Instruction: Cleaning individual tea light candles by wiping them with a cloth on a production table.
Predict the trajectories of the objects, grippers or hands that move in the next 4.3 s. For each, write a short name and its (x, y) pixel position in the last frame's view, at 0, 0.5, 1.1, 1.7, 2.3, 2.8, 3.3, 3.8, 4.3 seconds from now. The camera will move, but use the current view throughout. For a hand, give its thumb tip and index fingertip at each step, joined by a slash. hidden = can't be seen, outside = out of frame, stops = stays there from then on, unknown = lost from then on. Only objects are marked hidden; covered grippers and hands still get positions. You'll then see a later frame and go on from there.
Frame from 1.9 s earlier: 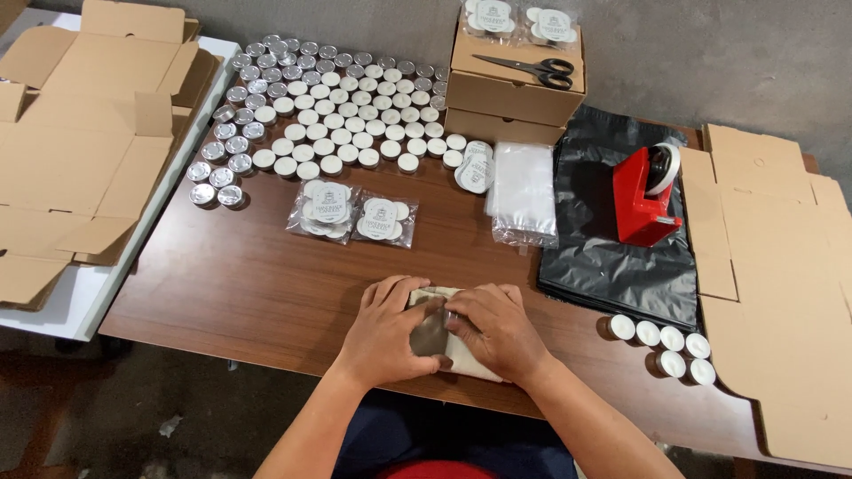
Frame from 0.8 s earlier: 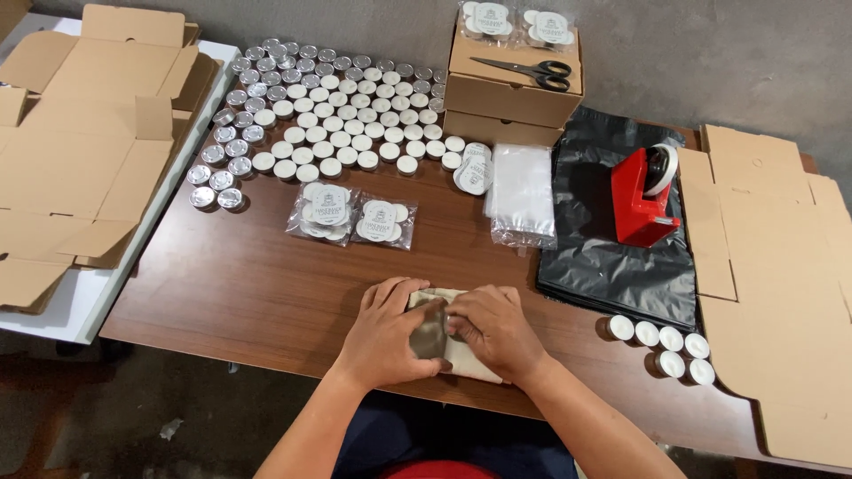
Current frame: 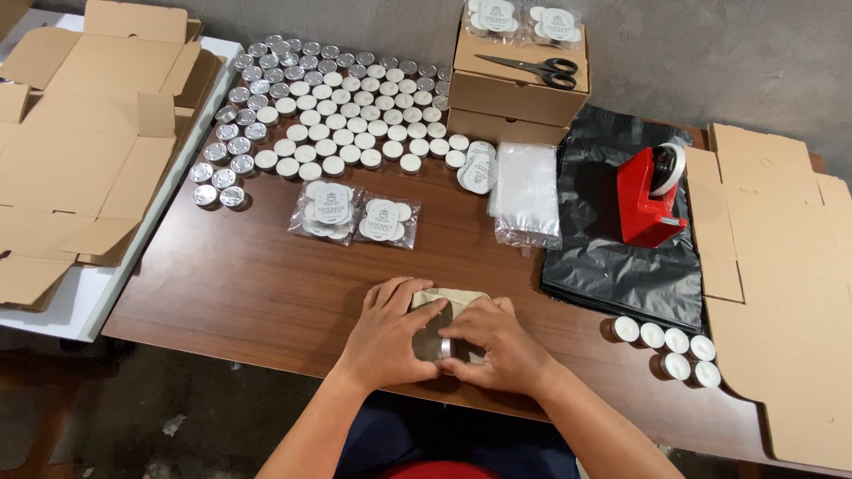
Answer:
white tea light candle in metal cup: (446, 347) (448, 352) (449, 344) (450, 352) (451, 342) (450, 330) (450, 333) (453, 323) (452, 326)
right hand: (441, 362)/(439, 338) (440, 367)/(442, 343) (443, 357)/(446, 332) (443, 368)/(443, 344) (447, 348)/(453, 342) (445, 343)/(448, 315) (443, 347)/(449, 323) (449, 339)/(451, 314) (446, 341)/(448, 316)

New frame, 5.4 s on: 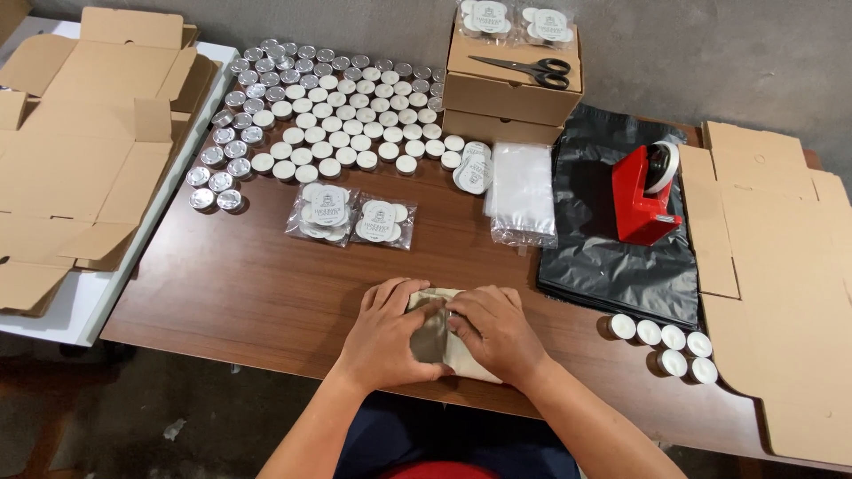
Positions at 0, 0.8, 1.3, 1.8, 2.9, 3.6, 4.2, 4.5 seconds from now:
white tea light candle in metal cup: (450, 318) (447, 333) (450, 319) (450, 320) (443, 335) (514, 350) (497, 355) (606, 360)
right hand: (448, 320)/(449, 308) (441, 343)/(444, 322) (440, 337)/(447, 307) (449, 321)/(447, 312) (435, 348)/(448, 329) (509, 359)/(500, 332) (507, 357)/(489, 335) (591, 363)/(602, 348)

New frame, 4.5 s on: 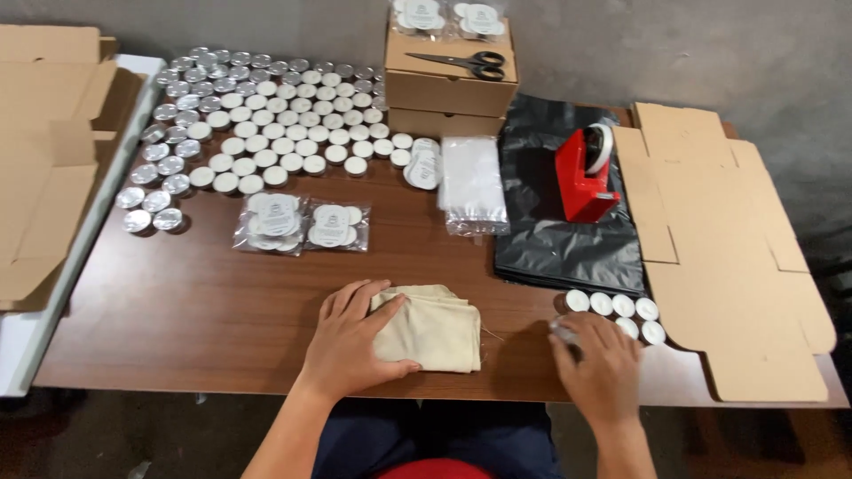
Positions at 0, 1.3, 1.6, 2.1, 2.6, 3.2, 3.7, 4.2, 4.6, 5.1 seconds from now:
white tea light candle in metal cup: (564, 333) (604, 329) stops
white tea light candle in metal cup: (274, 176) (274, 176) (274, 176) (274, 176) (274, 176) (277, 178) (349, 204) (420, 329) stops
left hand: (416, 367)/(401, 300) (242, 185)/(251, 190) (256, 181)/(230, 196) (258, 191)/(234, 190) (262, 184)/(244, 184) (284, 183)/(261, 193) (363, 209)/(363, 208) (418, 359)/(420, 304) (419, 370)/(403, 309) (423, 367)/(407, 311)
right hand: (553, 338)/(561, 323) (431, 352)/(434, 320) (430, 353)/(434, 321) (430, 352)/(433, 321) (430, 353)/(434, 322) (430, 352)/(434, 321) (430, 351)/(433, 321) (431, 358)/(437, 316) (419, 343)/(415, 318) (417, 344)/(419, 316)

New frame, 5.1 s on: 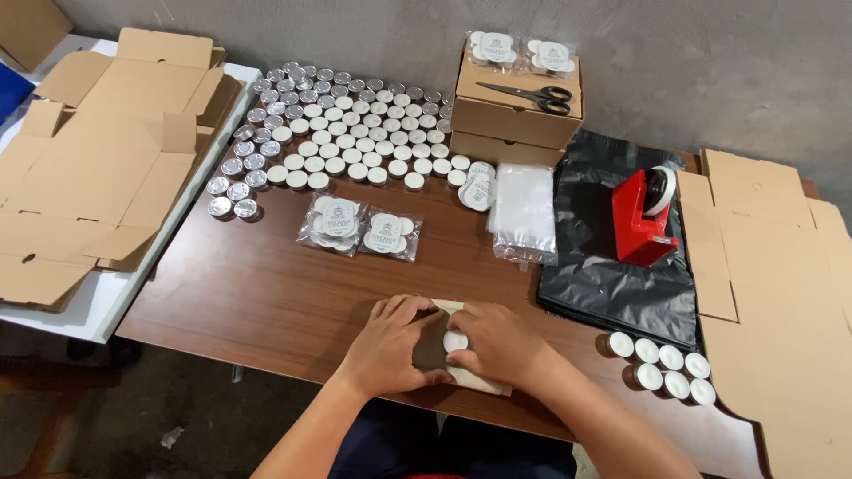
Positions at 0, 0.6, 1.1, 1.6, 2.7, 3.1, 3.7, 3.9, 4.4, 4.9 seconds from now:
right hand: (450, 359)/(456, 332) (457, 347)/(452, 329) (448, 350)/(435, 323) (446, 366)/(442, 343) (446, 356)/(442, 334) (450, 327)/(451, 325) (450, 333)/(446, 323) (440, 352)/(448, 326) (446, 340)/(443, 320) (442, 349)/(446, 317)

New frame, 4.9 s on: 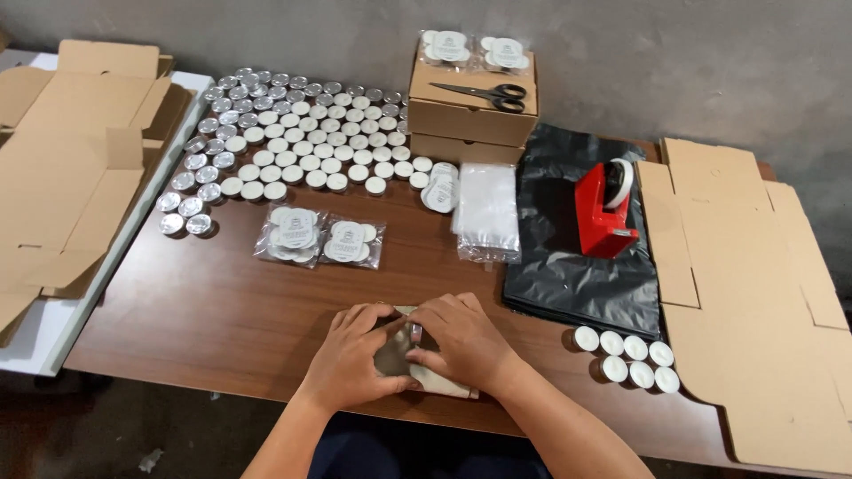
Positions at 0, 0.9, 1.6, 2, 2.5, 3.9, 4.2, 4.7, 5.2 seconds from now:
white tea light candle in metal cup: (415, 334) (416, 346) (414, 355) (416, 332) (418, 325) (417, 334) (415, 332) (417, 344) (414, 353)
right hand: (408, 357)/(411, 324) (410, 367)/(411, 339) (408, 372)/(412, 349) (408, 344)/(414, 324) (413, 333)/(410, 320) (414, 350)/(416, 324) (413, 336)/(412, 329) (408, 359)/(408, 328) (411, 364)/(407, 344)

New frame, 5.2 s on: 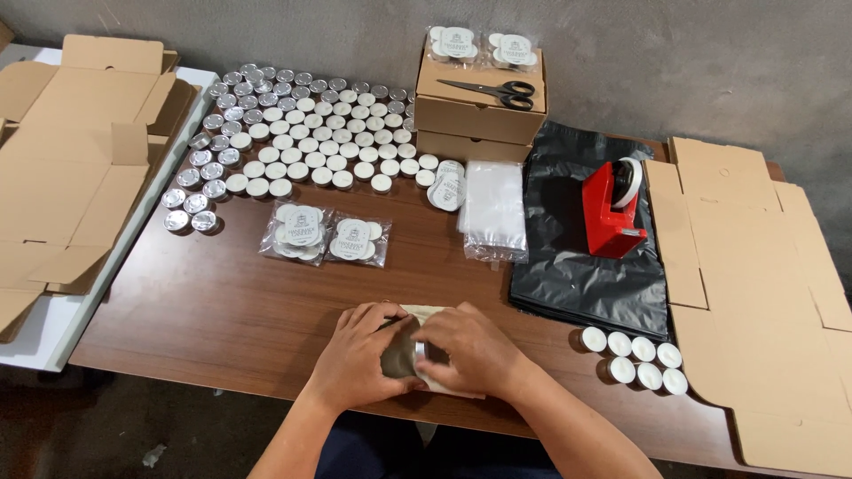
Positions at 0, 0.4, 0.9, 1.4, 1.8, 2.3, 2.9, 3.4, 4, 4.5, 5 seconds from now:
white tea light candle in metal cup: (419, 351) (421, 325) (417, 334) (422, 344) (426, 336) (423, 334) (426, 330) (425, 328) (425, 332) (426, 318) (430, 319)
right hand: (416, 362)/(412, 343) (419, 330)/(417, 323) (416, 334)/(410, 323) (415, 361)/(414, 334) (418, 356)/(417, 328) (416, 354)/(420, 326) (419, 348)/(424, 321) (412, 347)/(419, 319) (417, 354)/(419, 321) (424, 324)/(426, 322) (426, 326)/(422, 310)

